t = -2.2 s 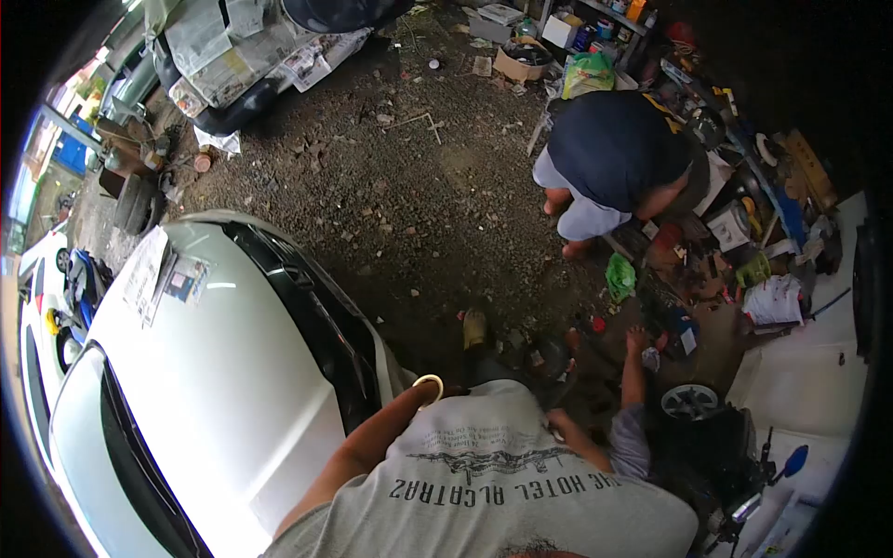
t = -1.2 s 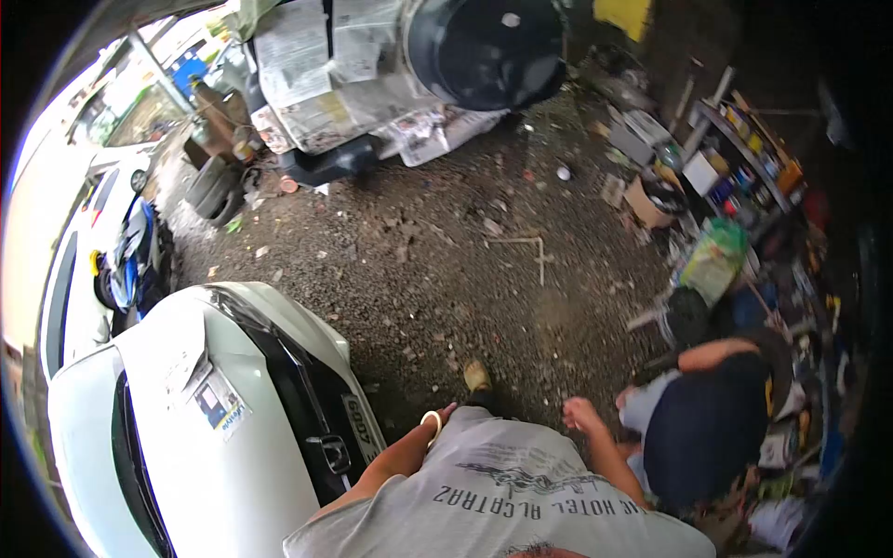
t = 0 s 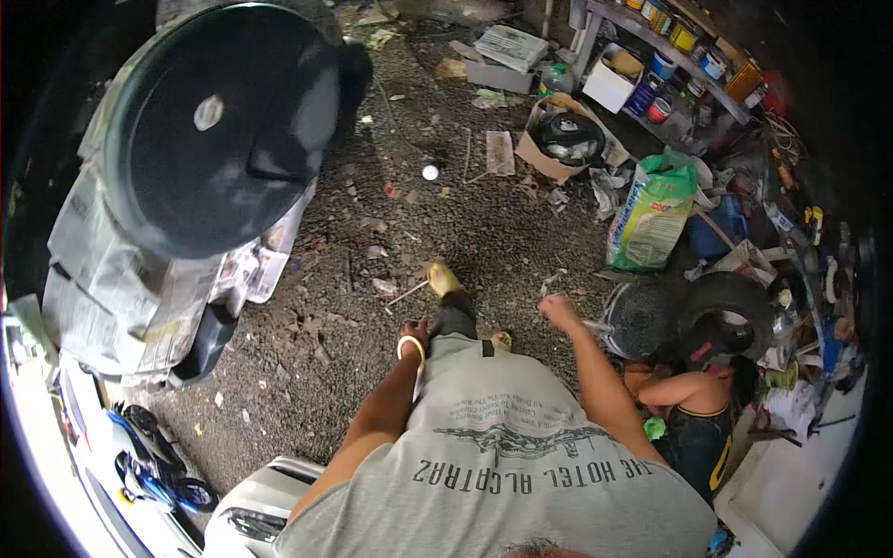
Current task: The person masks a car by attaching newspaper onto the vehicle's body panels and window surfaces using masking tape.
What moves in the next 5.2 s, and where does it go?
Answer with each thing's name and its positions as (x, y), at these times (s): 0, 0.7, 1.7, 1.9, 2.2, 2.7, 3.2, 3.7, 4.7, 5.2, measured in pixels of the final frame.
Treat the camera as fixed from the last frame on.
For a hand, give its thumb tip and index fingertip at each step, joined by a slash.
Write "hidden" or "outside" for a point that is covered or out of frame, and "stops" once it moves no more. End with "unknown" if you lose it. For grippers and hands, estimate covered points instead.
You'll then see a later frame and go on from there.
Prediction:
left hand: (426, 321)/(421, 321) (420, 168)/(418, 171) (415, 47)/(411, 54) (394, 38)/(391, 42) (380, 21)/(377, 28) (361, 31)/(359, 40) (320, 18)/(333, 24) (299, 8)/(300, 18) (268, 15)/(268, 23) outside
right hand: (539, 303)/(544, 314) (546, 196)/(545, 203) (474, 54)/(477, 60) (459, 20)/(466, 24) outside (417, 2)/(424, 4) outside outside outside outside

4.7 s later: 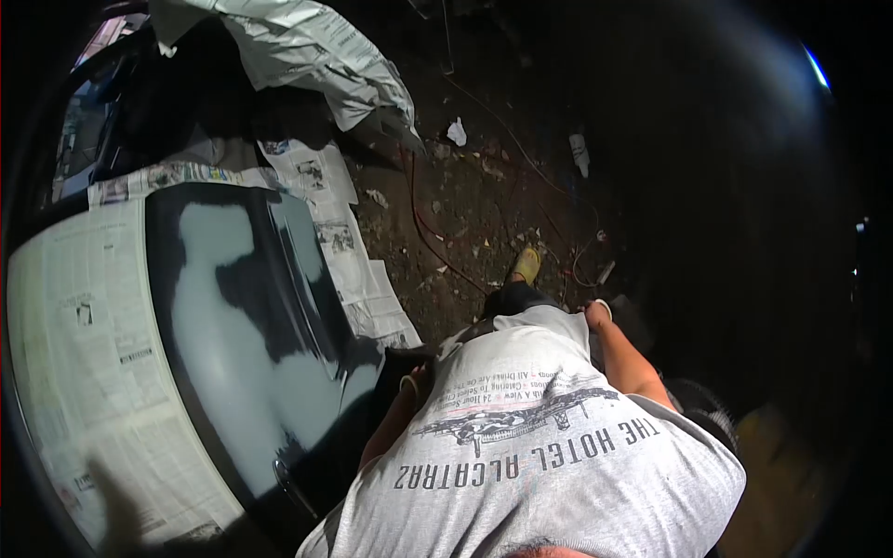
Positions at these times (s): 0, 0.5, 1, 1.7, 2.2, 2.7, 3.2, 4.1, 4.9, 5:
roll of masking tape: (600, 310) (585, 218) (542, 120) outside outside outside outside (407, 26) (362, 140) (369, 136)
left hand: (439, 359)/(430, 358) (471, 238)/(467, 218) (452, 152)/(454, 157) outside outside outside/(425, 2) outside (406, 32)/(408, 36) (450, 133)/(452, 130) (445, 130)/(448, 127)
right hand: (581, 306)/(582, 304) (567, 218)/(569, 220) (583, 180)/(585, 183) outside outside outside/(425, 1) outside (411, 24)/(410, 35) (381, 142)/(377, 152) (386, 135)/(383, 146)

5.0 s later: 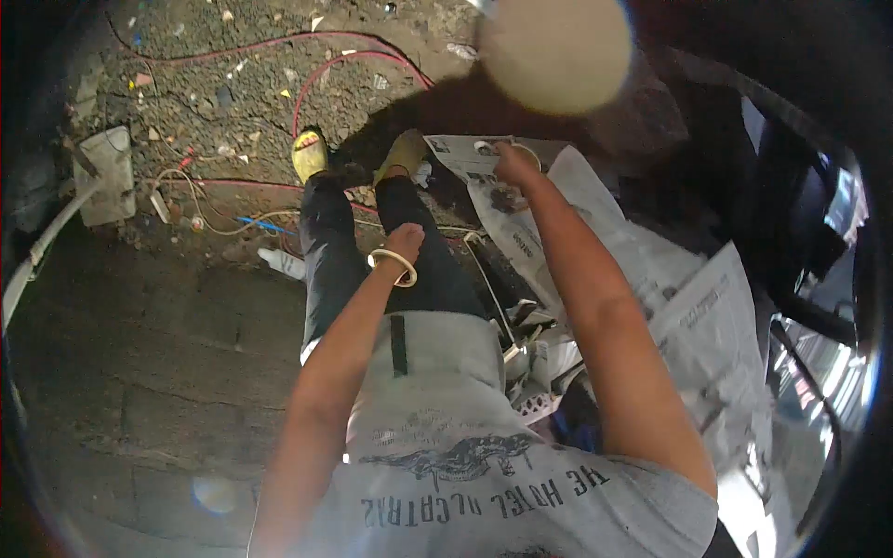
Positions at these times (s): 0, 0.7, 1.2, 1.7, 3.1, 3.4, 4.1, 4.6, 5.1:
roll of masking tape: (523, 158) (498, 145) (482, 137) (486, 154) hidden (538, 178) (532, 162) (511, 158) (440, 257)
left hand: (422, 232)/(422, 233) (464, 183)/(468, 183) (476, 188)/(471, 185) (483, 186)/(475, 188) (478, 200)/(491, 193) (481, 194)/(487, 191) (486, 192)/(481, 195) (375, 189)/(367, 184) (311, 274)/(291, 265)
right hand: (499, 173)/(494, 149) (480, 188)/(488, 172) (474, 170)/(466, 148) (488, 183)/(469, 167) (495, 196)/(504, 194) (498, 196)/(508, 189) (511, 200)/(519, 183) (482, 173)/(482, 173) (412, 278)/(408, 277)

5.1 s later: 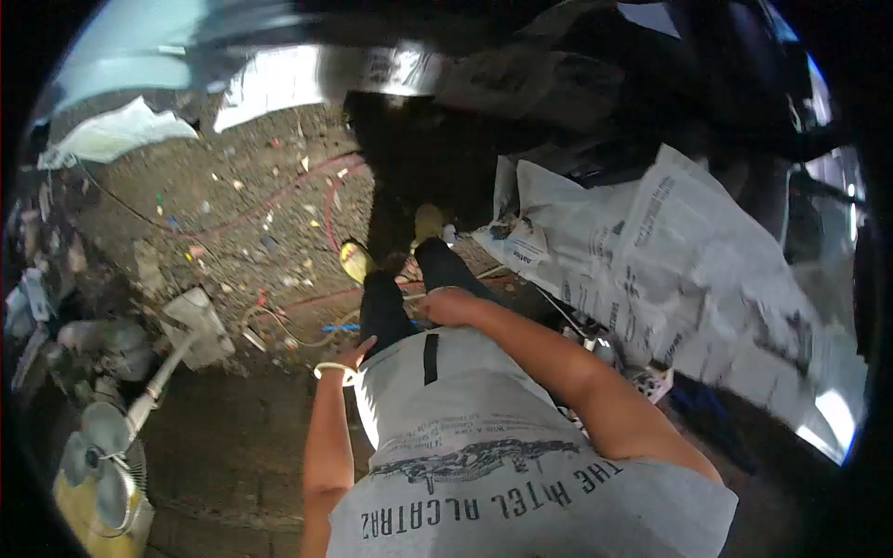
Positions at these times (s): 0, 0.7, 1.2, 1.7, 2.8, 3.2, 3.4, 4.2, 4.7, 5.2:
roll of masking tape: (444, 293) hidden hidden hidden hidden hidden hidden hidden hidden (730, 261)
newspaper-covered car door: (684, 272) (684, 272) (725, 241) (731, 255) (740, 87) (728, 87) (713, 92) (708, 60) (713, 51) (713, 51)
left hand: (375, 341)/(364, 342) (753, 439)/(761, 441) (783, 405)/(795, 390) (802, 387)/(805, 384) unknown
right hand: (429, 314)/(430, 315) (514, 349)/(512, 348) (540, 372)/(541, 365) (527, 356)/(525, 355) (548, 340)/(544, 337) (544, 336)/(540, 334) (541, 335)/(537, 333) (514, 353)/(510, 347) (532, 348)/(526, 347) (711, 258)/(712, 247)

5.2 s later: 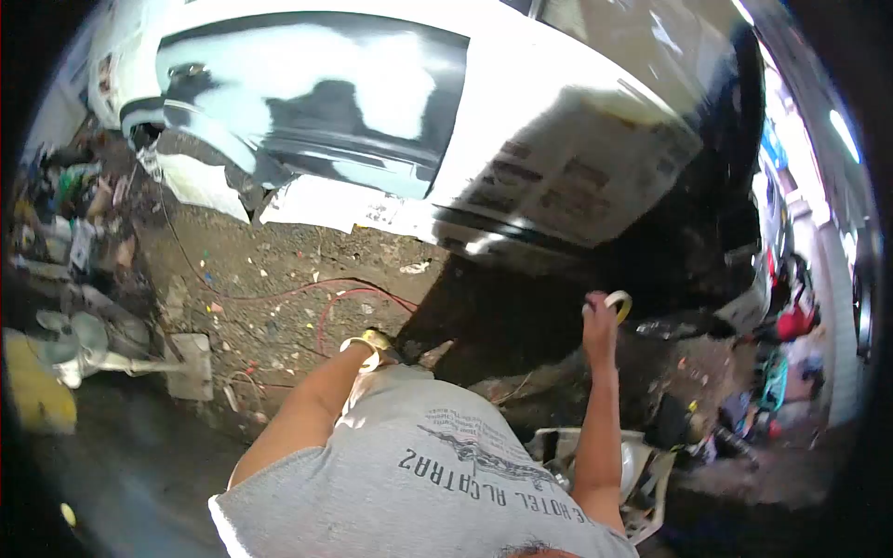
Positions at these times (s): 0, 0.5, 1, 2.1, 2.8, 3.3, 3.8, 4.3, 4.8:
roll of masking tape: (615, 307) (564, 36) outside outside outside outside outside outside outside
left hand: (393, 359)/(380, 352) (395, 344)/(382, 339) (419, 318)/(419, 317) (434, 175)/(440, 181) (437, 169)/(446, 172) (444, 167)/(440, 165) (459, 150)/(454, 144) (468, 124)/(464, 117) (479, 93)/(471, 83)
right hand: (588, 308)/(590, 299) (530, 64)/(517, 49) (500, 17)/(489, 12) outside outside outside outside outside outside

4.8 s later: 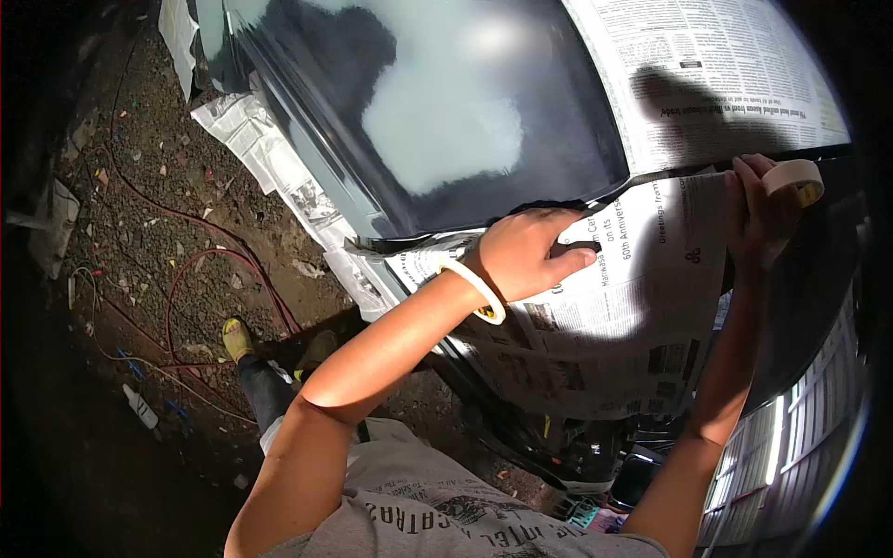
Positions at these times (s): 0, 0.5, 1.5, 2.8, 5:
roll of masking tape: (793, 183) (792, 182) (789, 180) (803, 208) hidden
left hand: (586, 251)/(582, 213) (509, 211)/(511, 191) (489, 252)/(489, 235) (448, 339)/(437, 344) unknown
right hand: (733, 171)/(739, 161) (735, 171)/(740, 162) (740, 169)/(740, 157) (755, 173)/(768, 149) unknown

